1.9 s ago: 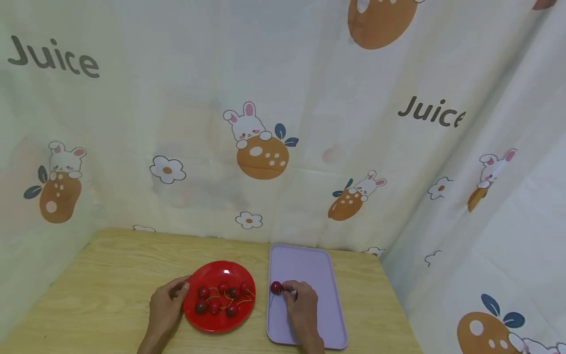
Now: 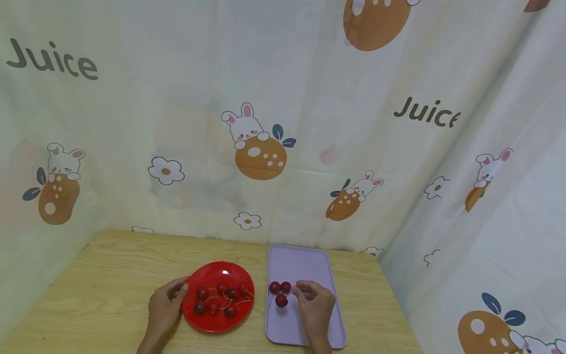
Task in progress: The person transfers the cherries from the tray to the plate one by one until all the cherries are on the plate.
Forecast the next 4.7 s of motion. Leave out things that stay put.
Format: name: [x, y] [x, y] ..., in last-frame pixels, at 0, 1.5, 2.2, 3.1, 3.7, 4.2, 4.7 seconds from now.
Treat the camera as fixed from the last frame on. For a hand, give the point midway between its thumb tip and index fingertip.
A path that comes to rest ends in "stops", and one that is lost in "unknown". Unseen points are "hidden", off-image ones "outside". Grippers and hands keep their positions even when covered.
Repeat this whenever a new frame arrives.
dark red cherry: [281, 300] [265, 294] [255, 288] [241, 282] [239, 274] [235, 276] [234, 282]
right hand: [304, 281] [293, 279] [284, 275] [271, 269] [260, 267] [252, 270] [246, 275]

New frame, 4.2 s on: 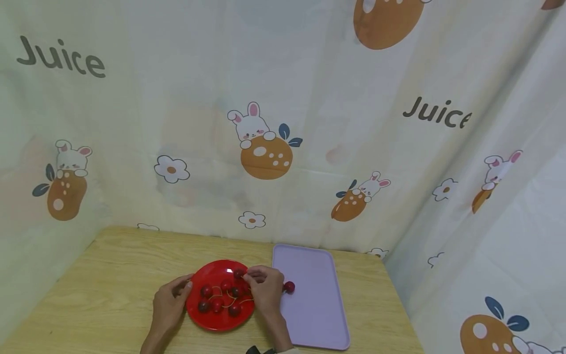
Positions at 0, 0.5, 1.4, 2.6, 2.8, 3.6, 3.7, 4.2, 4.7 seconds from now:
right hand: [256, 269] [250, 275] [286, 273] [289, 286] [289, 286] [307, 285] [309, 285] [313, 280] [309, 277]

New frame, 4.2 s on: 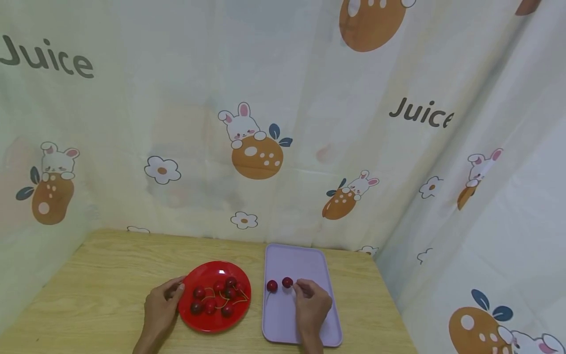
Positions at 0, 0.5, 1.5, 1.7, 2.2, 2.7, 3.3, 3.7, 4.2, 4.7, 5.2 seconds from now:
dark red cherry: [287, 282] [283, 278] [261, 276] [254, 276] [245, 276] [239, 277] [232, 271] [224, 273] stops
right hand: [305, 278] [301, 275] [281, 274] [277, 273] [268, 269] [262, 268] [253, 264] [244, 266] [237, 270] [234, 273] [242, 268]

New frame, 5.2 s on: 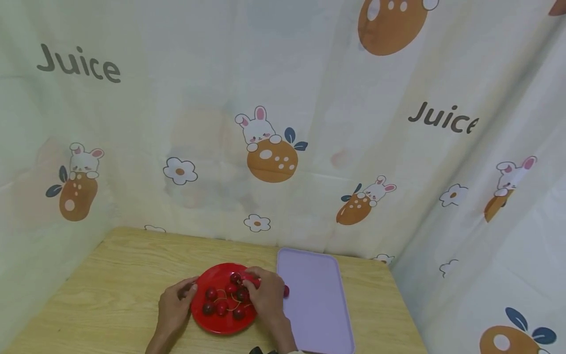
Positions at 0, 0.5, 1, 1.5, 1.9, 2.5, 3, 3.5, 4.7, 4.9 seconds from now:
dark red cherry: [286, 291] [286, 291] [286, 291] [286, 291] [286, 291] [286, 291] [284, 293] [282, 293] [262, 285] [259, 282]
right hand: [254, 272] [280, 268] [290, 276] [290, 296] [287, 301] [289, 297] [294, 289] [299, 286] [283, 277] [281, 275]

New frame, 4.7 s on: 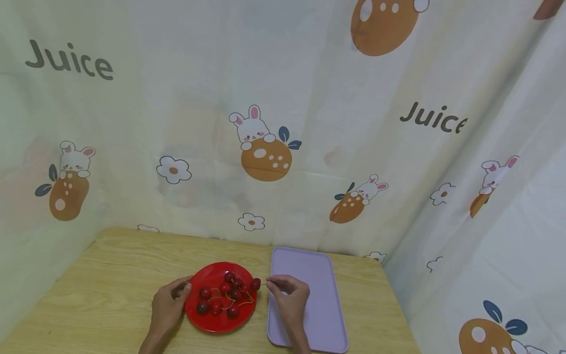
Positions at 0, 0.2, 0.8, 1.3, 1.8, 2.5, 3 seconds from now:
dark red cherry: [256, 283] [253, 281] [245, 280] [238, 277] [232, 275] [231, 276] [227, 280]
right hand: [278, 275] [275, 273] [270, 271] [263, 267] [256, 265] [243, 264] [236, 270]

